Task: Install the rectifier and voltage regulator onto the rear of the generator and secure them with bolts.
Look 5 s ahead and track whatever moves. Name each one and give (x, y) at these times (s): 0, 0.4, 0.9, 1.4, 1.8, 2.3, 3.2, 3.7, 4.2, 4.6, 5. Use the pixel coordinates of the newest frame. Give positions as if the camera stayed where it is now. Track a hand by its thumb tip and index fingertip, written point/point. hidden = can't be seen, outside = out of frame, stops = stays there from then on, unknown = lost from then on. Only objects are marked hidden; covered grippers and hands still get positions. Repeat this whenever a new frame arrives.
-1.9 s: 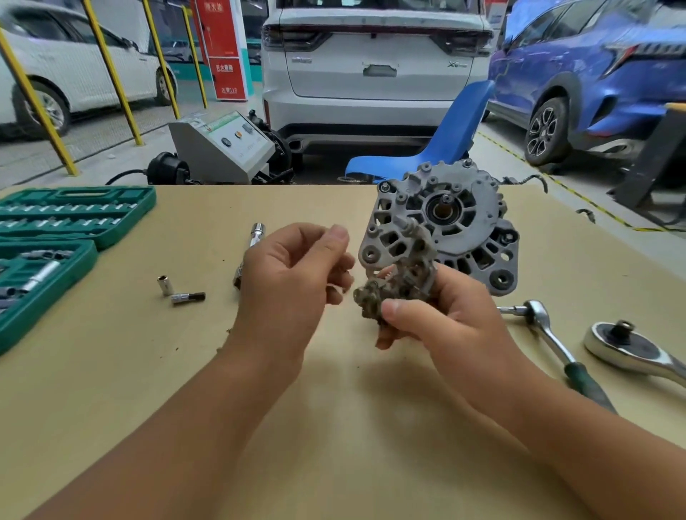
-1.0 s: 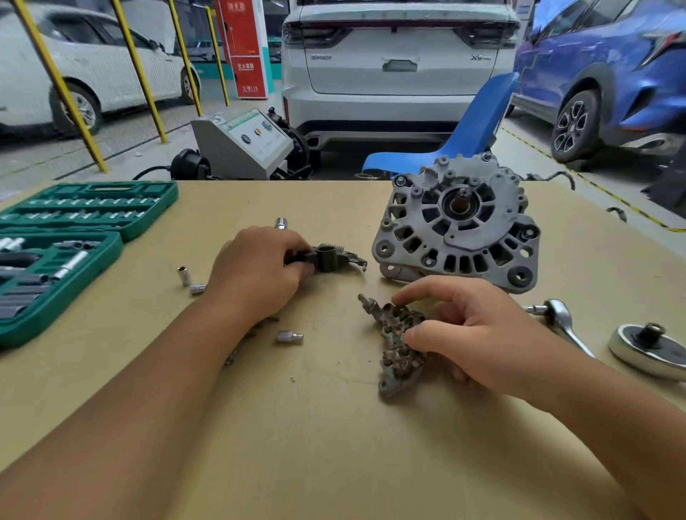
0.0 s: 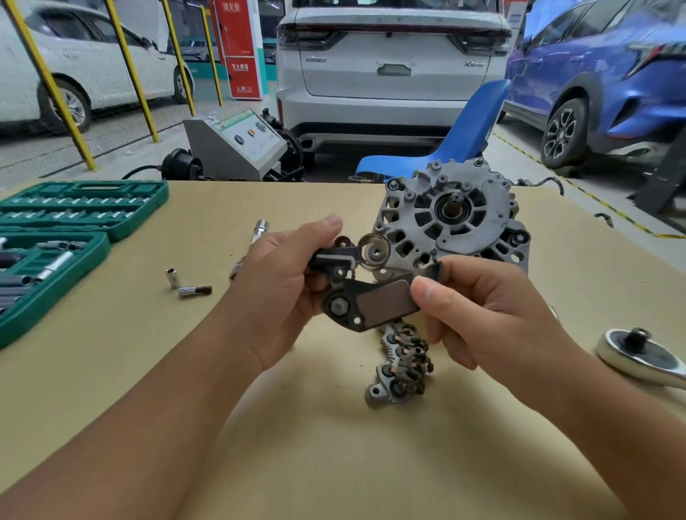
metal rectifier plate with diodes: (401, 362) (401, 362) (401, 362) (410, 335) (392, 313) (393, 309) (398, 319) (403, 330) (402, 334) (404, 333) (408, 331)
black voltage regulator: (370, 292) (393, 273) (377, 277) (382, 163) (419, 191) (434, 201) (429, 166) (419, 158) (442, 198) stops
left hand: (340, 219)/(344, 258) (361, 237)/(374, 227) (362, 238)/(378, 250) (379, 116)/(389, 117) (415, 166)/(427, 156) (435, 174)/(438, 162) (423, 167)/(426, 148) (407, 156)/(415, 132) (483, 227)/(453, 180) (461, 231)/(450, 171) (452, 228)/(455, 161)
right hand: (416, 283)/(419, 310) (439, 269)/(427, 285) (405, 315)/(414, 320) (401, 303)/(399, 299) (390, 324)/(377, 324) (391, 317)/(386, 316) (397, 321)/(390, 319) (397, 335)/(387, 303) (398, 344)/(392, 311) (399, 347)/(391, 306) (395, 358)/(389, 293)

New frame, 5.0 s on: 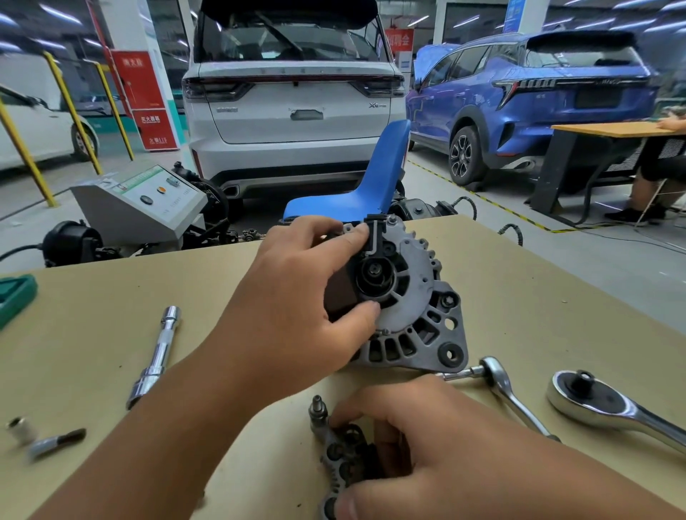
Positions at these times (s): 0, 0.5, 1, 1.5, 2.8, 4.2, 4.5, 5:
metal rectifier plate with diodes: (345, 459) (348, 463) (339, 483) (440, 276) (416, 288) (408, 289) stops
left hand: (375, 308)/(366, 226) (370, 348)/(363, 222) (367, 350)/(360, 222) (362, 342)/(359, 222) (357, 337)/(349, 233) (371, 349)/(359, 226) stops
right hand: (332, 514)/(315, 407) (340, 510)/(317, 381) outside/(331, 430) (410, 361)/(446, 260) (412, 346)/(442, 227) (408, 352)/(424, 233) (406, 349)/(424, 235) (398, 351)/(425, 235)

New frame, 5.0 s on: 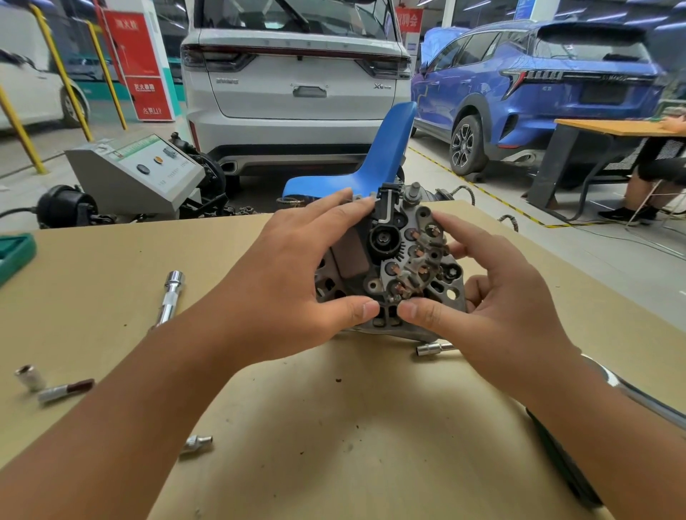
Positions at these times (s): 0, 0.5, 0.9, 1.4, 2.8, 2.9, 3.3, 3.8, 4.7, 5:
short chrome bit socket: (198, 443) (198, 443) (198, 443) (208, 437) (178, 378) stops
small steel bolt: hidden hidden (130, 450) hidden hidden hidden (134, 362) (363, 281) hidden hidden
small steel bolt: hidden hidden (153, 436) hidden (172, 399) stops
left hand: (374, 310)/(373, 194) (374, 317)/(357, 189) (212, 388)/(205, 368) (202, 439)/(197, 426) (178, 421)/(176, 393) (162, 427)/(169, 399) (166, 368)/(182, 371) (351, 278)/(357, 270) (347, 278)/(357, 290) (352, 280)/(361, 289)
right hand: (405, 314)/(435, 206) (387, 304)/(431, 208) (388, 299)/(436, 207) (379, 308)/(435, 212) (384, 310)/(432, 210) stops

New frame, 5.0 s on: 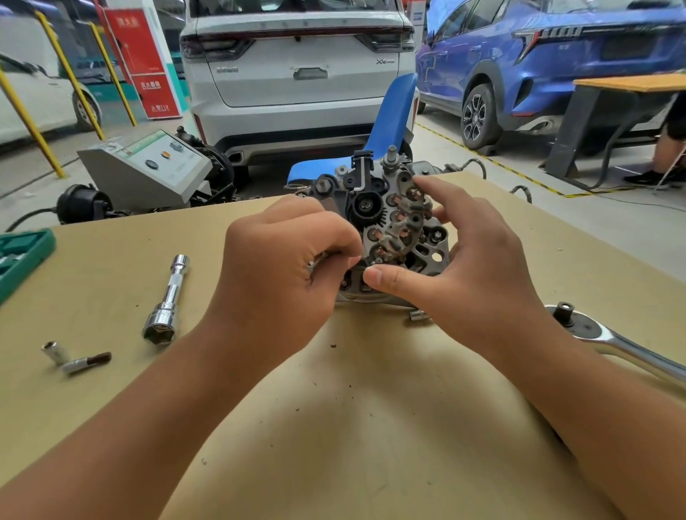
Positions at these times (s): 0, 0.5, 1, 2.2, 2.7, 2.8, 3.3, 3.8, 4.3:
black voltage regulator: (354, 198) (354, 198) (354, 198) (347, 210) (347, 210) (346, 209) (347, 212) stops
green-handled ratchet wrench: (535, 397) (535, 397) (535, 397) (535, 397) (535, 397) (535, 397) (535, 397) (534, 370) (554, 435)
chrome hex socket: (418, 315) (418, 315) (418, 315) (418, 315) (418, 315) (418, 315) (418, 315) (420, 315) (414, 424)
left hand: (337, 247)/(345, 255) (334, 239)/(341, 239) (348, 242)/(344, 237) (352, 266)/(347, 249) (349, 262)/(346, 252) (345, 259)/(344, 250) (353, 269)/(350, 255) (350, 282)/(355, 249) (438, 404)/(409, 373)
right hand: (365, 277)/(412, 172) (367, 275)/(411, 174) (366, 274)/(414, 175) (378, 270)/(416, 176) (386, 264)/(419, 178) (387, 264)/(416, 178) (468, 262)/(466, 259) (461, 327)/(457, 311) (453, 393)/(458, 385)

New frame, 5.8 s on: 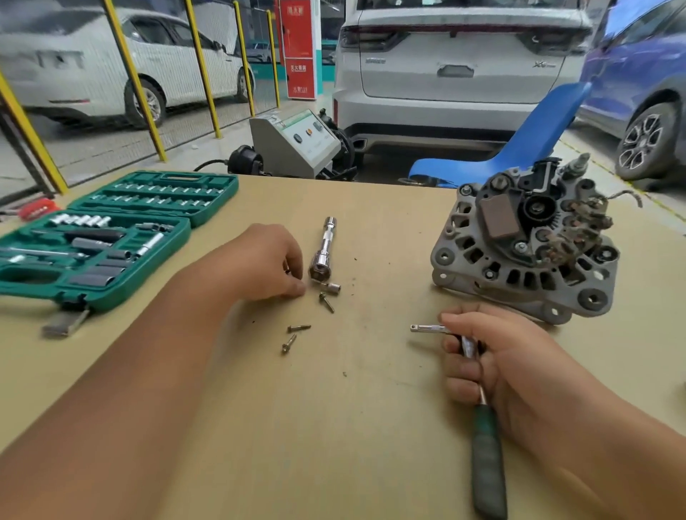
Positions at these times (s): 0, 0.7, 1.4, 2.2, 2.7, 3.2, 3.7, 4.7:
green-handled ratchet wrench: (482, 405) (486, 413) (485, 412) (569, 397) (583, 405) (612, 416) (614, 400) (574, 393)
short chrome bit socket: (331, 288) hidden hidden (479, 280) (488, 287) (483, 303) (488, 277) (496, 277)
left hand: (306, 289)/(301, 283) (345, 294)/(343, 292) (341, 293)/(343, 294) (475, 278)/(469, 274) (486, 286)/(478, 288) (484, 303)/(470, 307) (495, 292)/(498, 266) (489, 270)/(488, 273)
right hand: (434, 325)/(438, 322) (437, 326)/(440, 321) (443, 324)/(440, 319) (488, 288)/(504, 297) (497, 294)/(513, 303) (499, 299)/(517, 310) (528, 287)/(543, 291) (508, 267)/(505, 255)

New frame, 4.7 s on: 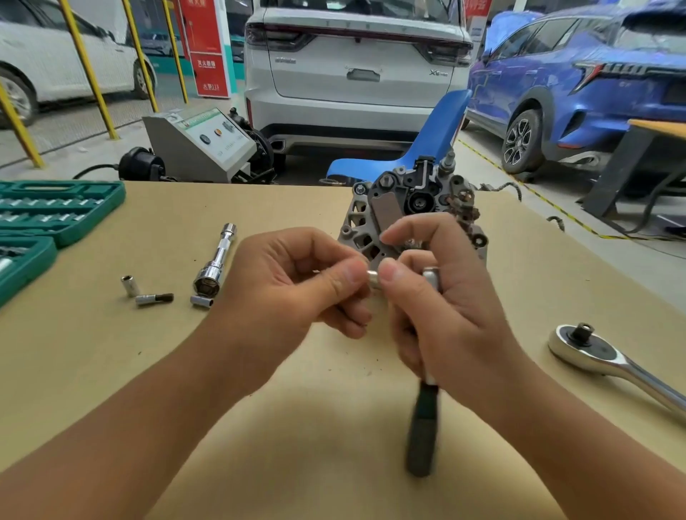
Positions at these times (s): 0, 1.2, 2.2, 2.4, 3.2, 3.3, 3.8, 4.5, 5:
metal rectifier plate with diodes: (459, 202) (459, 202) (459, 202) (459, 202) (430, 216) (429, 218) (421, 224) stops
black voltage regulator: (399, 204) (399, 204) (399, 204) (399, 204) (389, 198) (388, 199) (386, 205) (387, 200) (377, 197)
silver generator body: (413, 214) (411, 236) (398, 259) (387, 271) (378, 270) stops
green-handled ratchet wrench: (429, 384) (227, 239) stops
short chrome bit socket: (367, 277) (165, 273) (181, 270) hidden hidden hidden hidden hidden hidden
left hand: (368, 269)/(369, 271) (170, 263)/(162, 267) (355, 198)/(339, 239) (343, 196)/(328, 232) (363, 229)/(384, 200) (360, 226)/(379, 206) (364, 229)/(382, 203) (372, 235)/(372, 228) (301, 194)/(323, 168)
right hand: (386, 263)/(383, 252) (468, 196)/(434, 204) (440, 215)/(418, 233) (462, 201)/(433, 247) (407, 248)/(407, 214) (408, 243)/(411, 211) (408, 230)/(415, 206) (434, 200)/(424, 172) (498, 166)/(454, 163)

